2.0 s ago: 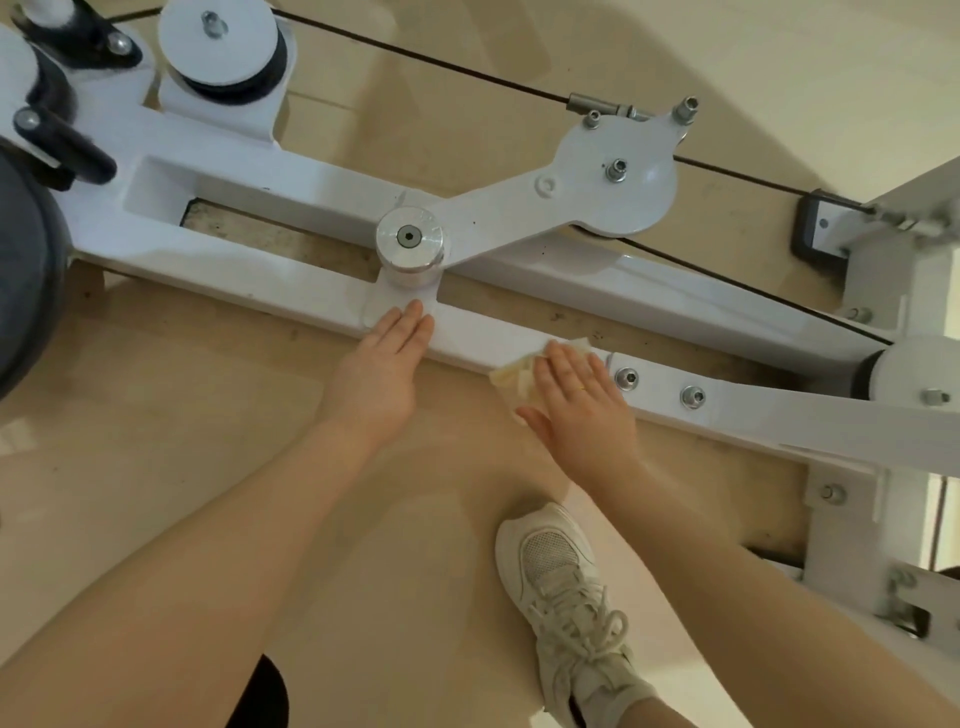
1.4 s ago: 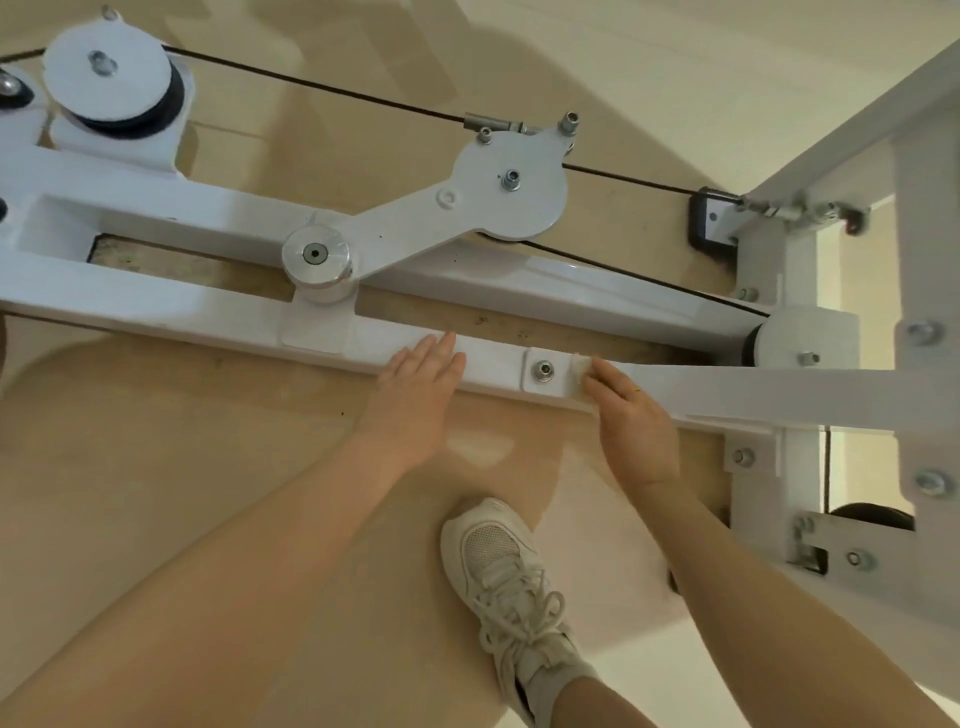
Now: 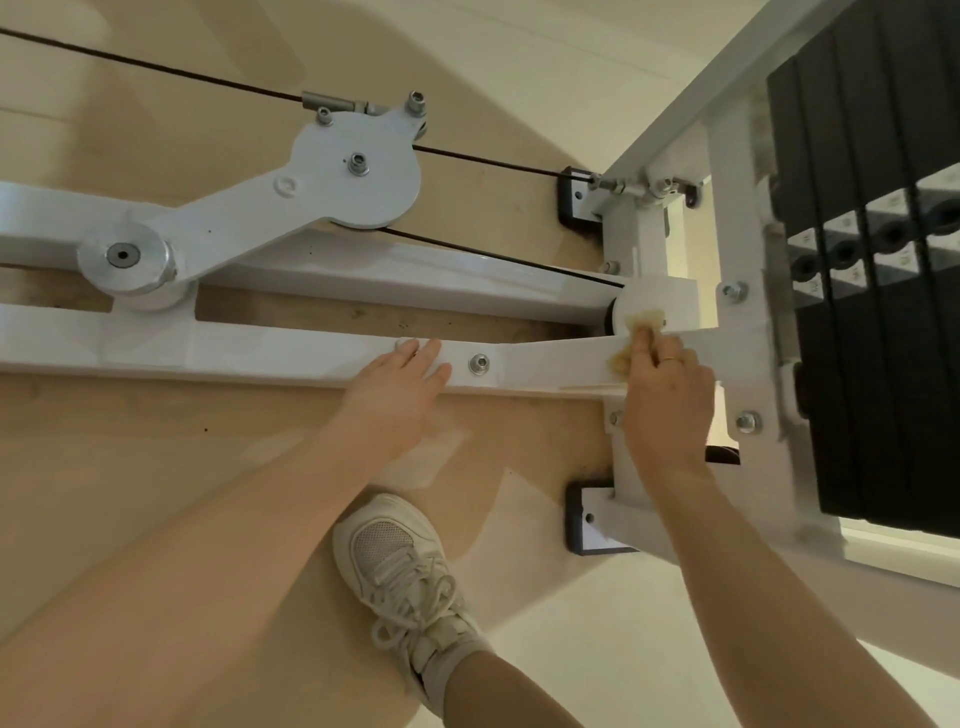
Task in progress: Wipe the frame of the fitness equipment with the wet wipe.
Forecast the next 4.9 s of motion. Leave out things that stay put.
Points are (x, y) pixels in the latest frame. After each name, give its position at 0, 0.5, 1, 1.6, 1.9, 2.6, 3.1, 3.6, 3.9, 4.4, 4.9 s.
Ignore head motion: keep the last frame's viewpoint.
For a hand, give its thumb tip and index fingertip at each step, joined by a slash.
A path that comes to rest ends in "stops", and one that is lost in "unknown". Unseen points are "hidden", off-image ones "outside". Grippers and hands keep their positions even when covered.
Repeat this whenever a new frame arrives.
stained wet wipe: (638, 339) (703, 353) (738, 351) (556, 366) (737, 358) (680, 429) (528, 403) (581, 396) (614, 396) (505, 353) (415, 235)
left hand: (416, 391)/(453, 344) (411, 392)/(455, 345) (413, 399)/(454, 349) (403, 396)/(452, 349) (403, 397)/(452, 348) (409, 405)/(452, 351) (405, 406)/(449, 350) (406, 404)/(451, 350) (405, 406)/(452, 350) (407, 388)/(445, 345) (322, 348)/(302, 206)
right hand: (649, 406)/(656, 346) (714, 364)/(713, 361) (689, 396)/(732, 333) (566, 423)/(548, 378) (704, 425)/(727, 354) (678, 435)/(676, 423) (542, 401)/(549, 392) (590, 399)/(577, 393) (610, 413)/(603, 398) (531, 376)/(523, 356) (415, 270)/(407, 270)

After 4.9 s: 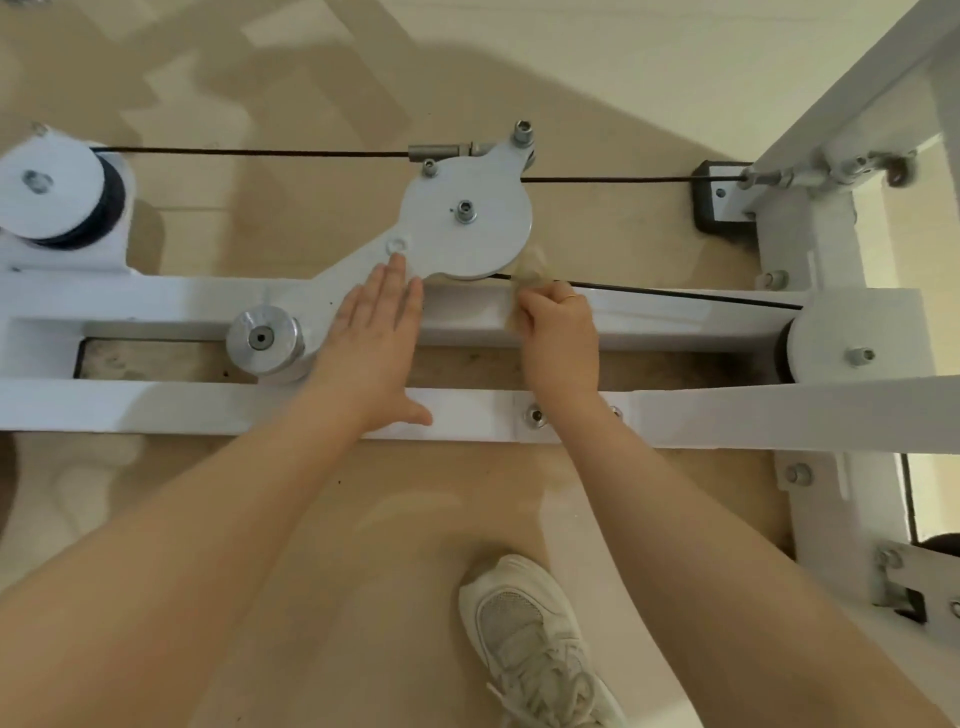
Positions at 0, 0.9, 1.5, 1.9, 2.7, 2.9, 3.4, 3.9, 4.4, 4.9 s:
stained wet wipe: (530, 276) (517, 291) (617, 310) (658, 299) (414, 311) (446, 315) (385, 328) (409, 347) (396, 369) (367, 357)
left hand: (439, 409)/(413, 265) (517, 415)/(497, 291) (559, 444)/(520, 307) (574, 438)/(553, 301) (396, 407)/(363, 276) (373, 395)/(343, 278) (357, 348)/(318, 268) (396, 352)/(392, 336) (380, 366)/(380, 369) (344, 328)/(379, 339)
right hand: (531, 315)/(523, 314) (492, 347)/(510, 292) (592, 350)/(613, 293) (627, 333)/(656, 286) (417, 353)/(409, 311) (484, 342)/(458, 315) (394, 334)/(393, 320) (419, 357)/(394, 343) (428, 339)/(412, 339) (368, 345)/(360, 352)

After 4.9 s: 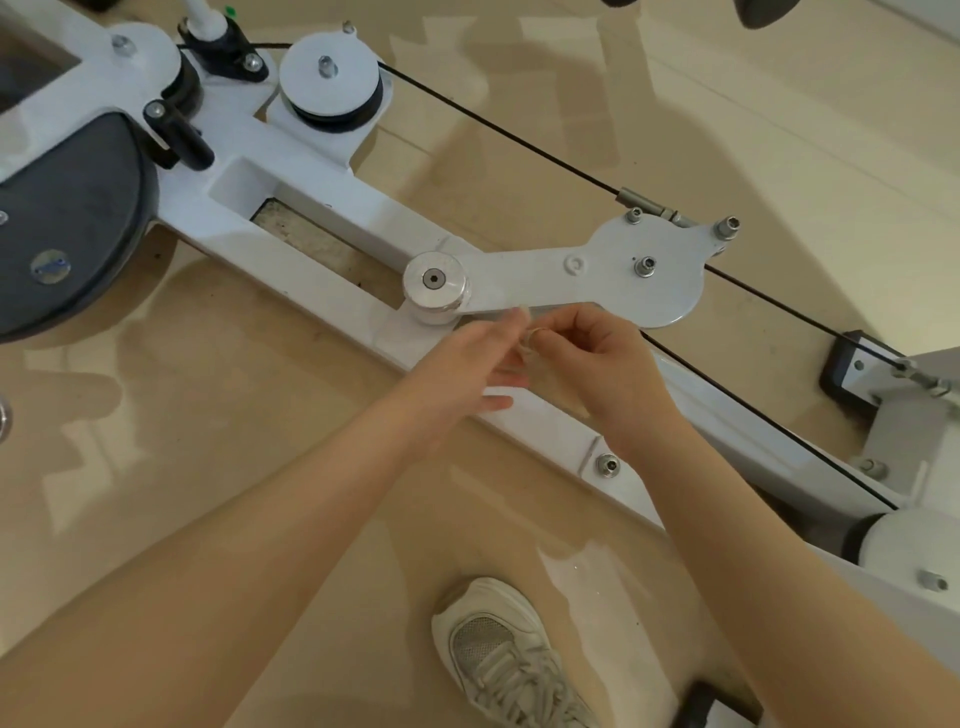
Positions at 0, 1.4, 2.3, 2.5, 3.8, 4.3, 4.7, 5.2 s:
stained wet wipe: (526, 342) (541, 369) (549, 338) (550, 333) hidden (615, 340) (613, 343) (555, 251)
left hand: (524, 311)/(539, 333) (548, 354)/(539, 353) (451, 306)/(475, 245) (447, 306)/(473, 245) (443, 318)/(471, 245) (442, 319)/(469, 248) (444, 326)/(469, 249) (462, 308)/(422, 219)
right hand: (532, 334)/(529, 337) (545, 376)/(549, 369) (508, 338)/(494, 298) (578, 374)/(554, 341) (542, 339)/(530, 290) (636, 398)/(618, 350) (629, 413)/(603, 382) (541, 284)/(529, 272)

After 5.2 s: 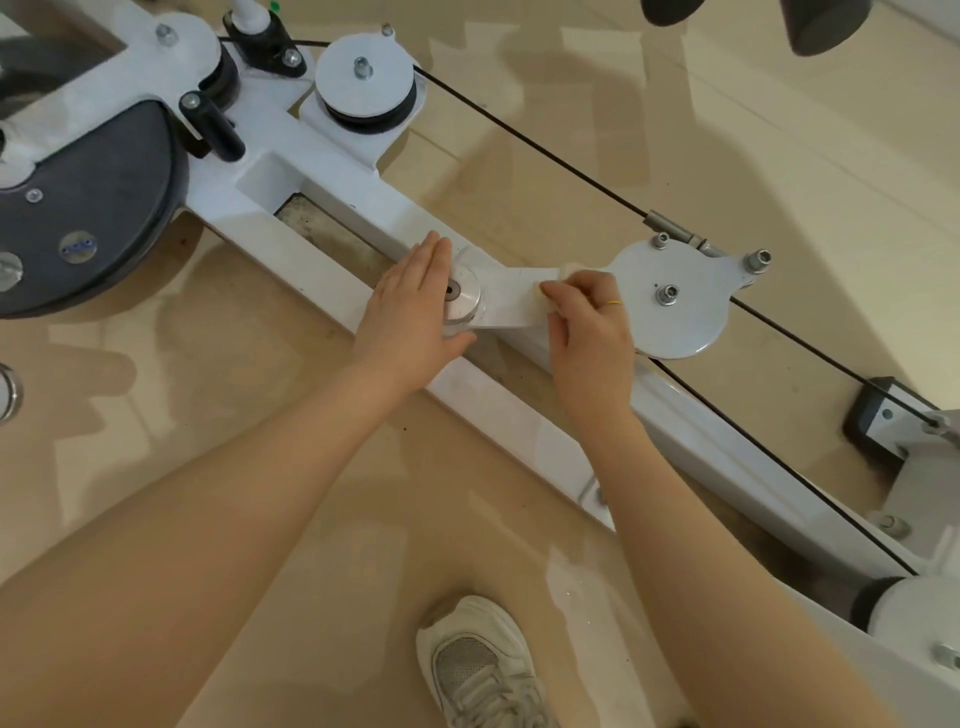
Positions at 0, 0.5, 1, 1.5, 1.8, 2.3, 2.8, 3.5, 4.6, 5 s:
stained wet wipe: (574, 273) (557, 267) (521, 283) (526, 294) (504, 278) (524, 288) (432, 270) (582, 259) (723, 253) (668, 326)
left hand: (475, 322)/(442, 229) (469, 318)/(438, 277) (473, 322)/(442, 288) (473, 325)/(442, 288) (473, 326)/(448, 286) (471, 322)/(446, 278) (429, 367)/(377, 268) (503, 321)/(473, 217) (574, 318)/(579, 245) (576, 320)/(581, 250)
right hand: (557, 306)/(546, 291) (497, 315)/(529, 264) (503, 366)/(490, 284) (509, 358)/(499, 298) (494, 336)/(476, 268) (523, 354)/(501, 302) (429, 336)/(400, 302) (514, 316)/(557, 265) (712, 280)/(705, 266) (640, 361)/(632, 335)

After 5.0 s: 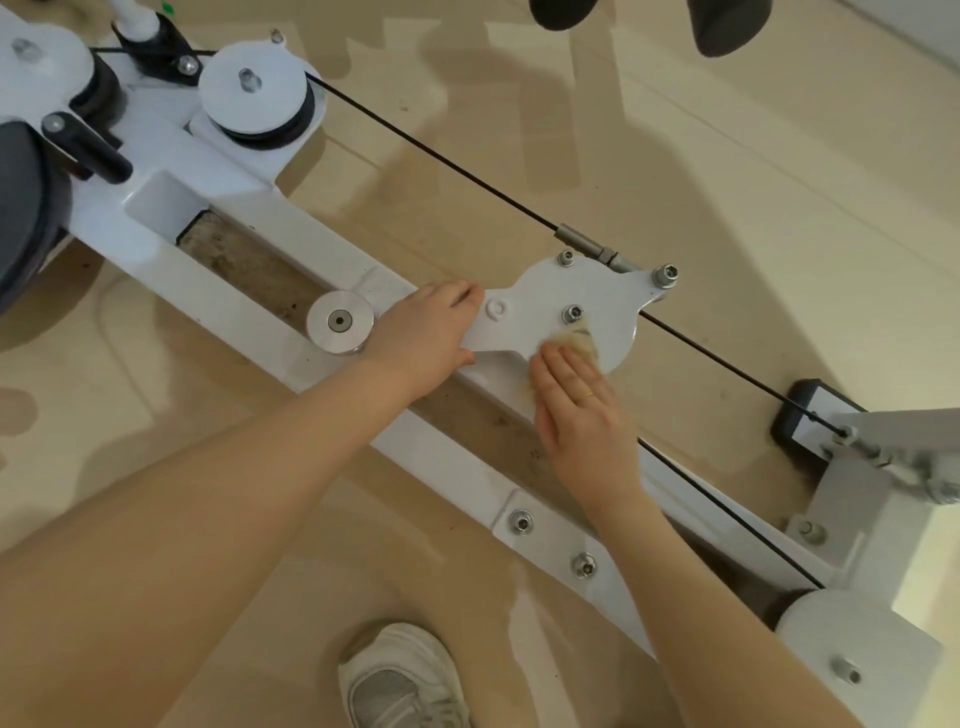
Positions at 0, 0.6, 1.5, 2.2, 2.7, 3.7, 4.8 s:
stained wet wipe: (571, 347) (619, 311) (521, 327) (637, 268) (590, 346) (430, 234) (334, 274)
left hand: (479, 343)/(483, 269) (476, 343)/(480, 270) (474, 346)/(477, 269) (475, 338)/(477, 262) (475, 342)/(475, 265) (319, 362)/(295, 279) (289, 372)/(252, 286)
right hand: (543, 383)/(538, 356) (617, 373)/(604, 330) (525, 393)/(498, 351) (667, 329)/(636, 291) (602, 426)/(573, 369) (437, 217)/(421, 195) (351, 257)/(339, 295)

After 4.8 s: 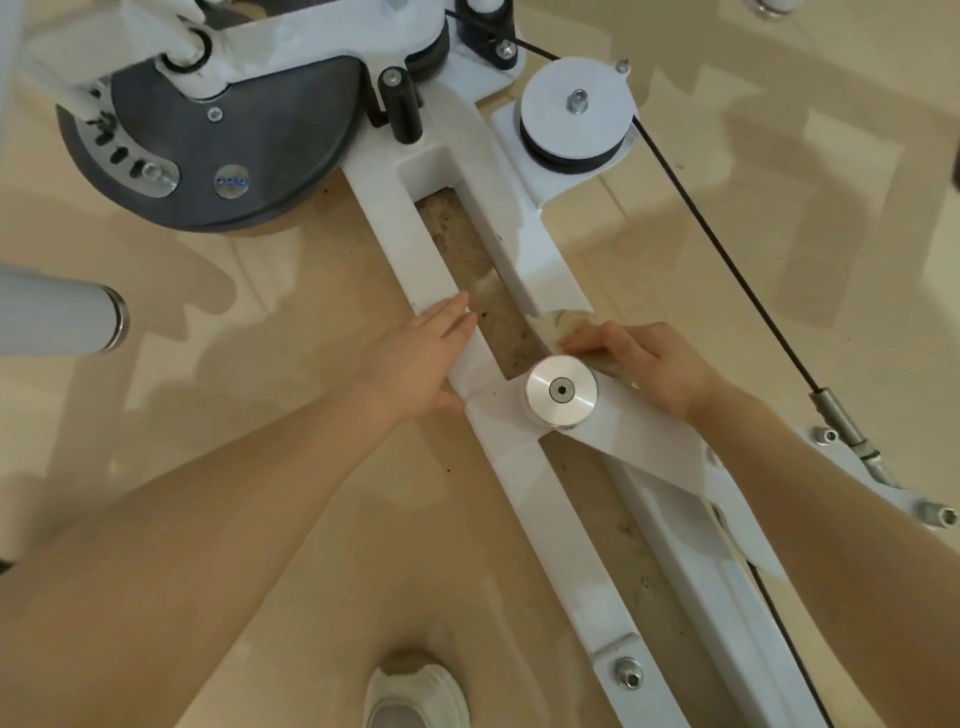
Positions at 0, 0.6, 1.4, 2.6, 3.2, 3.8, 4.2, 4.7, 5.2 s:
stained wet wipe: (567, 330) (650, 280) (505, 227) (452, 127) (460, 139) (308, 10) (347, 21) (525, 131) (542, 99)
left hand: (470, 395)/(476, 296) (474, 400)/(476, 301) (449, 298)/(412, 193) (439, 277)/(385, 152) (425, 255)/(382, 147) (334, 143)/(295, 62) (334, 140)/(291, 65) (331, 117)/(307, 31) (489, 191)/(496, 121)
right hand: (593, 324)/(560, 352) (660, 287)/(664, 253) (532, 266)/(515, 267) (445, 186)/(446, 125) (469, 194)/(453, 142) (297, 49)/outside (359, 68)/(347, 52) (565, 191)/(525, 133) (559, 166)/(543, 94)

